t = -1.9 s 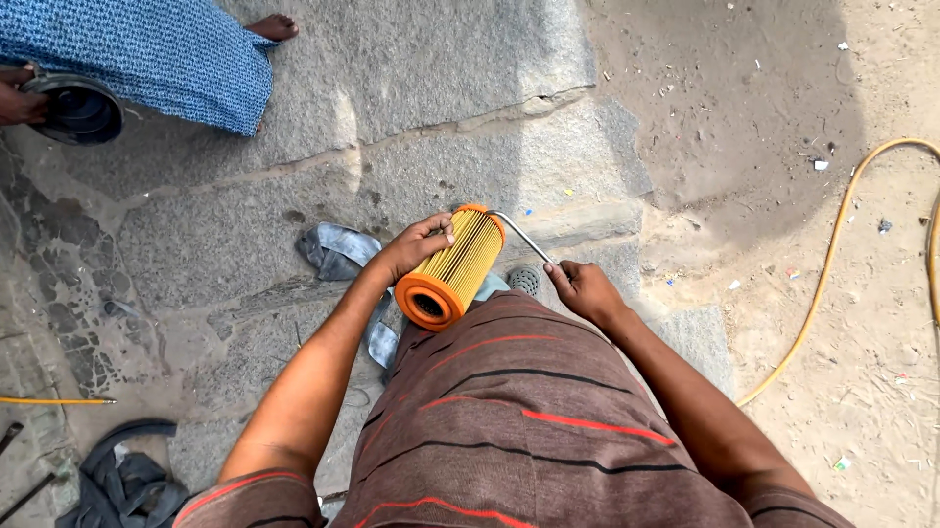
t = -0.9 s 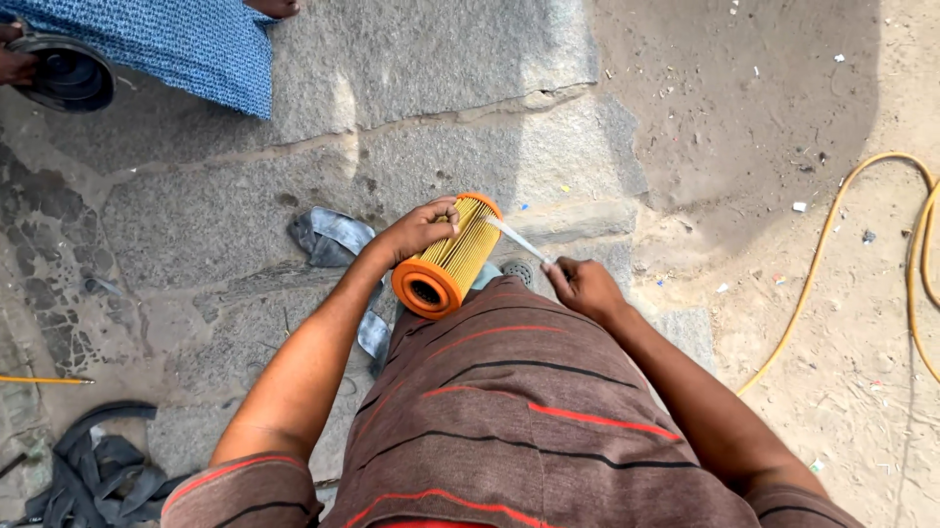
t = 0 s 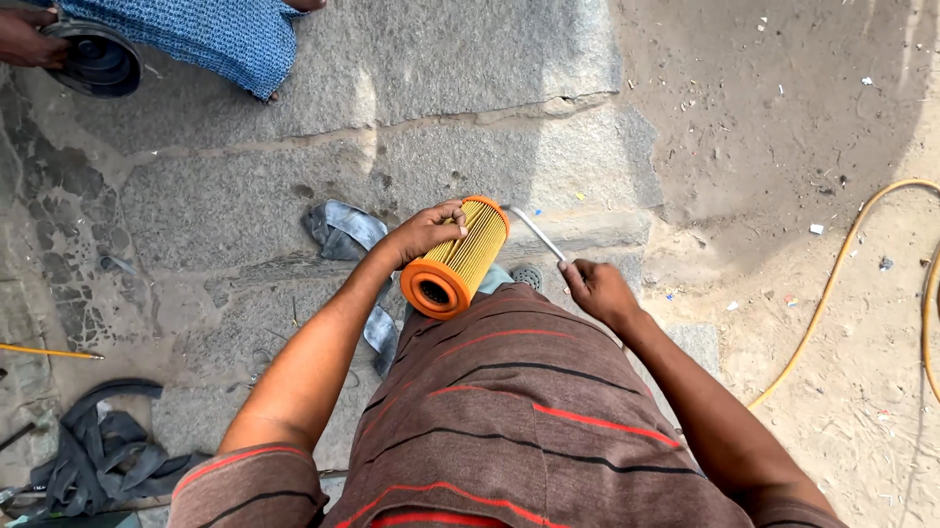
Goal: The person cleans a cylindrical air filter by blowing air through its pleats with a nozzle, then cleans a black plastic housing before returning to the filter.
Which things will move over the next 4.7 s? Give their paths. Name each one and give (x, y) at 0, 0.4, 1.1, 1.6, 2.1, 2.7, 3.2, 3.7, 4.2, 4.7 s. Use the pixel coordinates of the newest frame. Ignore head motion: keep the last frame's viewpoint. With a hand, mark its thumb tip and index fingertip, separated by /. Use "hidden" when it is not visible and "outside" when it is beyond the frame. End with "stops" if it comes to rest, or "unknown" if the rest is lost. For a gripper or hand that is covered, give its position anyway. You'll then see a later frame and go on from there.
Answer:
metal air nozzle on yellow hose: (549, 246) (528, 270) (554, 229) (547, 240) (524, 256) (534, 241) (515, 269) (534, 249) (552, 222) (538, 247)
right hand: (554, 272)/(569, 292) (550, 276)/(560, 293) (554, 267)/(568, 286) (550, 268)/(565, 286) (535, 272)/(554, 290) (539, 264)/(555, 283) (539, 269)/(553, 289) (547, 259)/(565, 275) stops

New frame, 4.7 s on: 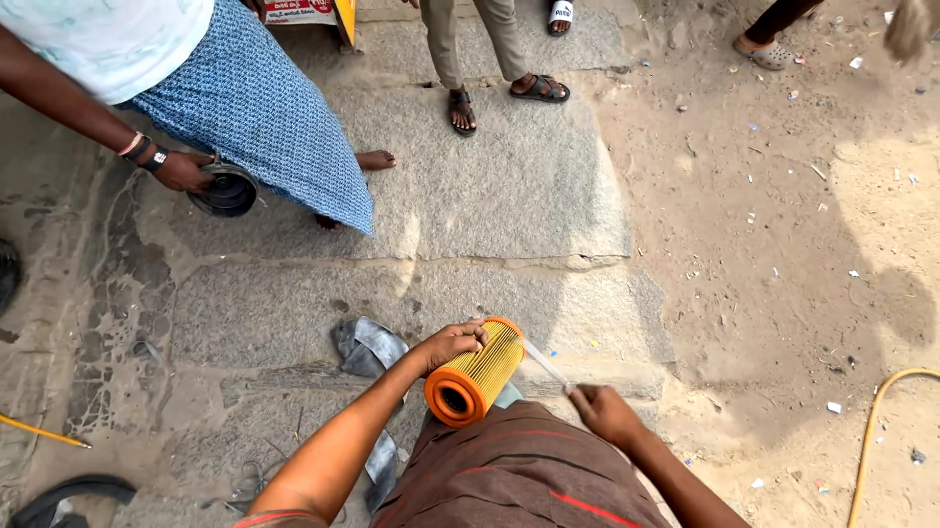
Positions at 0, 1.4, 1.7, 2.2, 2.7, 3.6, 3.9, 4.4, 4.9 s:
yellow cylindrical air filter with orange ends: (474, 371) (447, 298) (455, 309) (467, 320) (476, 347) (473, 344) (480, 348) (472, 356) (473, 346)
metal air nozzle on yellow hose: (557, 375) (513, 311) (526, 301) (532, 322) (548, 333) (544, 337) (547, 359) (557, 335) (564, 316)
left hand: (480, 345)/(489, 346) (451, 273)/(463, 278) (457, 283)/(462, 285) (464, 295)/(463, 295) (473, 320)/(484, 320) (476, 319)/(483, 319) (483, 324)/(480, 321) (470, 329)/(481, 328) (469, 321)/(472, 318)
right hand: (565, 390)/(581, 417) (529, 315)/(540, 339) (536, 305)/(550, 330) (553, 317)/(576, 340) (564, 335)/(582, 354) (572, 337)/(590, 358) (567, 352)/(587, 371) (567, 350)/(584, 370) (567, 340)/(582, 357)

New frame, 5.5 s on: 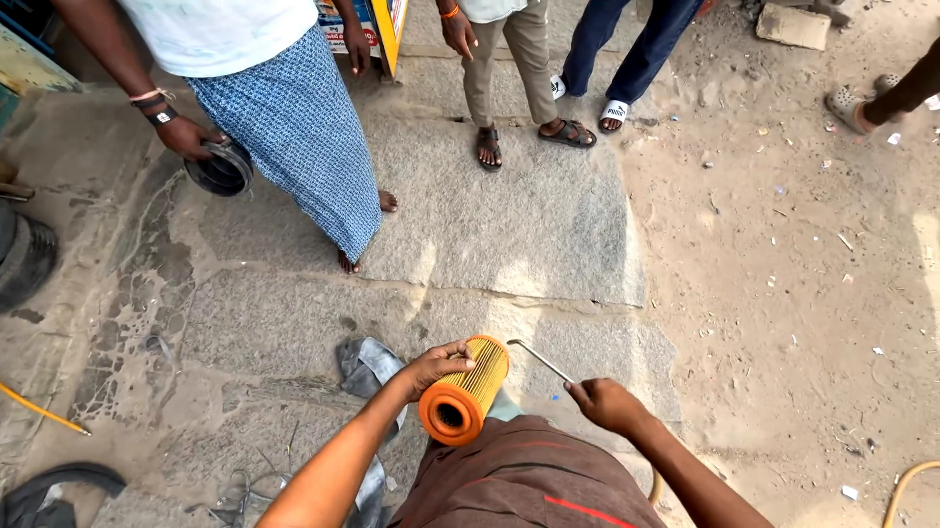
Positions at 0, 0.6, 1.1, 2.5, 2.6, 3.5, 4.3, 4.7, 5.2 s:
metal air nozzle on yellow hose: (557, 371) (547, 361) (541, 374) (542, 412) (564, 385) (556, 378) (528, 406) (557, 369) (527, 405)
right hand: (556, 397)/(574, 419) (548, 387)/(566, 413) (540, 390)/(551, 407) (559, 412)/(580, 432) (564, 403)/(583, 424) (553, 407)/(570, 426) (550, 407)/(562, 421) (551, 399)/(569, 418) (541, 417)/(558, 435)

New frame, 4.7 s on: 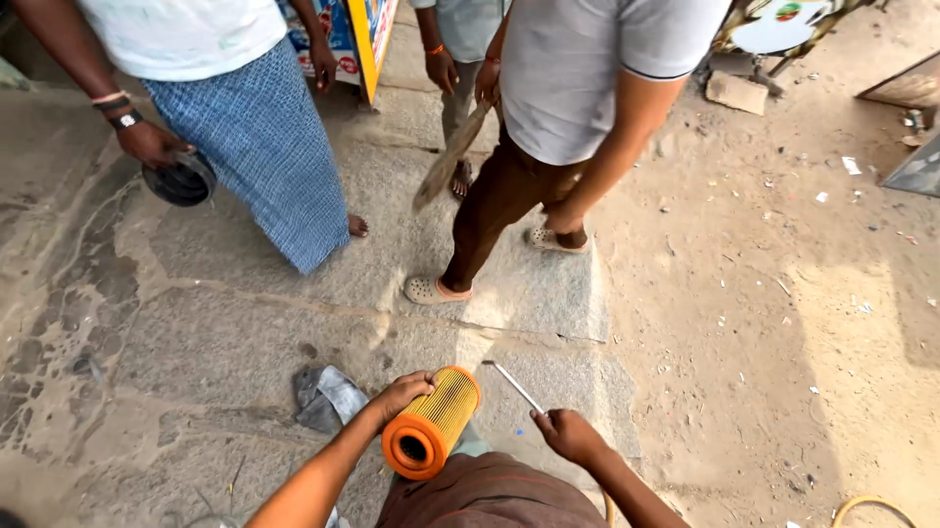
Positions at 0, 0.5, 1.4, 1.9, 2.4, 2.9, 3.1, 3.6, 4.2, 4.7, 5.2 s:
yellow cylindrical air filter with orange ends: (432, 422) (432, 428) (463, 436) (445, 430) (443, 430) (446, 434) (448, 438) (440, 429) (454, 431) (456, 424) (451, 424)
metal air nozzle on yellow hose: (527, 399) (497, 436) (763, 470) (540, 445) (554, 400) (511, 455) (532, 442) (545, 404) (545, 404) (517, 452) (516, 450)
left hand: (431, 389)/(439, 389) (436, 391)/(438, 390) (469, 401)/(472, 400) (451, 398)/(457, 396) (448, 400)/(454, 402) (455, 406)/(458, 406) (449, 411)/(460, 407) (447, 398)/(448, 396) (452, 398)/(462, 401) stops
right hand: (521, 429)/(538, 449) (512, 448)/(527, 466) (742, 484)/(719, 506) (548, 458)/(566, 480) (537, 444)/(554, 461) (538, 456)/(549, 467) (534, 464)/(546, 475) (542, 444)/(550, 452) (542, 445)/(550, 457) (540, 458)/(550, 462) (534, 456)/(543, 468)

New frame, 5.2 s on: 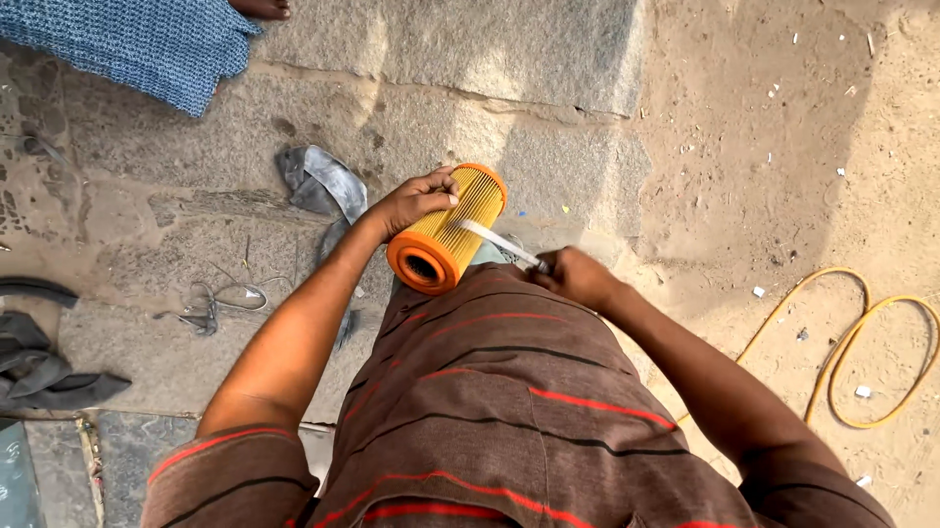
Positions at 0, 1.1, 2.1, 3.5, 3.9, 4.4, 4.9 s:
yellow cylindrical air filter with orange ends: (448, 227) (433, 230) (439, 224) (433, 224) (431, 224) (432, 202) (437, 161)
metal air nozzle on yellow hose: (520, 254) (533, 226) (514, 254) (517, 247) (522, 240) (516, 246) (644, 281)
left hand: (449, 203)/(455, 200) (437, 205)/(436, 203) (445, 197)/(452, 194) (443, 204)/(452, 200) (443, 198)/(450, 197) (451, 174)/(453, 180) (487, 130)/(479, 143)
right hand: (540, 260)/(547, 271) (535, 253)/(545, 266) (539, 254)/(546, 262) (535, 262)/(545, 271) (541, 252)/(544, 257) (538, 262)/(544, 268) (605, 302)/(607, 309)

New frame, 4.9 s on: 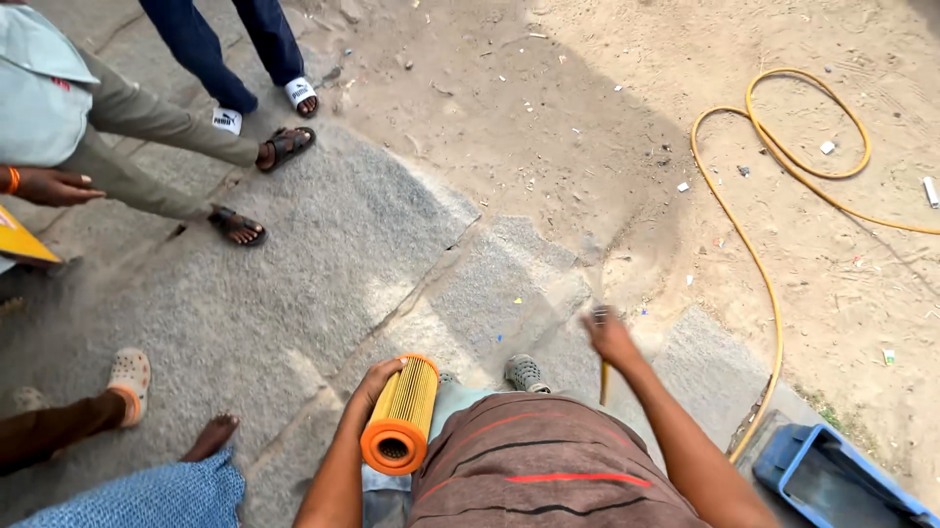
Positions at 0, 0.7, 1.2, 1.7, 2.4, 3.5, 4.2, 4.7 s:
yellow cylindrical air filter with orange ends: (401, 412) (488, 222) (444, 154) (386, 218) (392, 273) (272, 473) outside outside
metal air nozzle on yellow hose: (601, 305) (564, 310) (573, 267) (525, 289) (535, 296) (429, 380) (434, 394) (450, 379)
left hand: (405, 358)/(411, 366) (439, 152)/(427, 158) (337, 53)/(331, 61) (266, 134)/(244, 130) (270, 227)/(254, 209) (94, 463)/(101, 461) outside outside/(26, 525)
right hand: (600, 346)/(608, 348) (580, 322)/(566, 340) (589, 265)/(570, 294) (534, 279)/(528, 312) (550, 324)/(569, 325) (444, 408)/(462, 394) (454, 422)/(467, 405) (476, 415)/(493, 390)

